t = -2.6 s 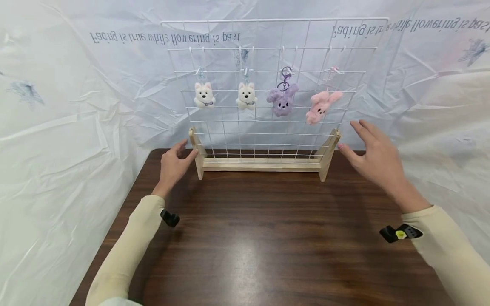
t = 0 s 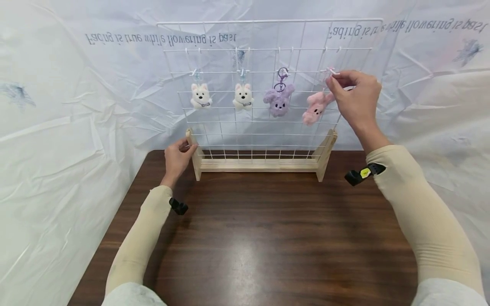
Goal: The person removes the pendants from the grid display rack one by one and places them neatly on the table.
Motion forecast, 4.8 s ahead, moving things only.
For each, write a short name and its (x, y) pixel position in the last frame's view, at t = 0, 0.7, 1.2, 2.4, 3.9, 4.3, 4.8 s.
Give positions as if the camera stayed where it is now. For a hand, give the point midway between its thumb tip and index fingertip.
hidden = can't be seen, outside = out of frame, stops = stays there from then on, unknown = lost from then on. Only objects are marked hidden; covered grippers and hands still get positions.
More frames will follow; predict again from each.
pink plush bunny pendant: (316, 107) (319, 107) (323, 108) (333, 127) (317, 182) (315, 194) (319, 206)
right hand: (333, 73) (338, 69) (342, 68) (350, 89) (333, 160) (331, 174) (333, 189)

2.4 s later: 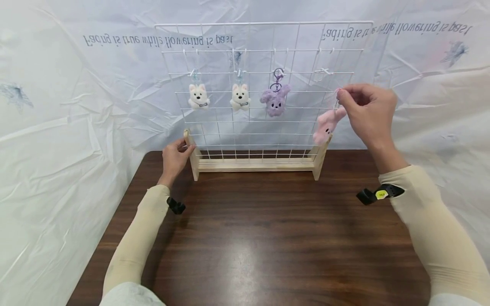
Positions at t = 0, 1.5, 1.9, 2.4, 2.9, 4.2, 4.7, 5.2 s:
pink plush bunny pendant: (327, 126) (313, 179) (311, 191) (314, 203) (313, 211) (303, 210) (300, 210) (298, 209)
right hand: (343, 88) (328, 158) (327, 172) (328, 186) (325, 196) (308, 189) (301, 190) (298, 189)

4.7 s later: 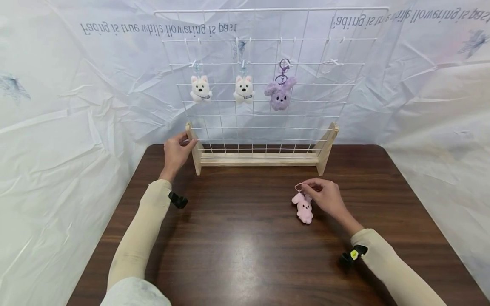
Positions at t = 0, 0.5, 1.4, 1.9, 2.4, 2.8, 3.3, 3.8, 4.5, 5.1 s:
right hand: (305, 187) (302, 185) (299, 186) (302, 177) (305, 158) (306, 140) (307, 115) (306, 88) (295, 69) (289, 68)

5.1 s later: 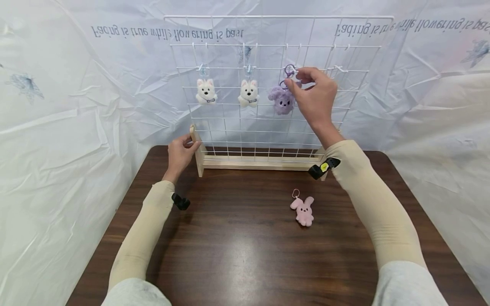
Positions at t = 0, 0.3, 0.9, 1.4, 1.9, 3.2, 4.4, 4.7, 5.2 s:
purple plush bunny pendant: (283, 99) (283, 99) (284, 99) (285, 100) (286, 101) (296, 117) (291, 146) (289, 156) (287, 168)
right hand: (294, 73) (292, 74) (294, 74) (296, 73) (296, 73) (306, 88) (297, 125) (295, 138) (292, 151)

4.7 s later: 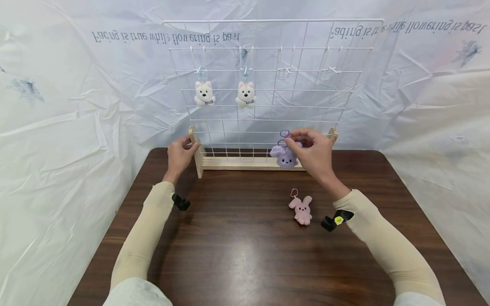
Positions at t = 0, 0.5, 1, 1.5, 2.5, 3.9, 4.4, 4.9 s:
purple plush bunny pendant: (286, 156) (284, 166) (281, 179) (277, 194) (272, 212) stops
right hand: (291, 137) (288, 150) (285, 162) (280, 176) (273, 195) (273, 196) (274, 194) (277, 178)

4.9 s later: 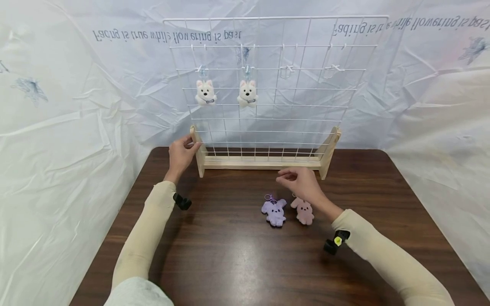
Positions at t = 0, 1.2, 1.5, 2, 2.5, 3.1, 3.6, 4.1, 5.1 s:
right hand: (279, 178) (265, 105) (260, 91) (256, 78) (249, 76) stops

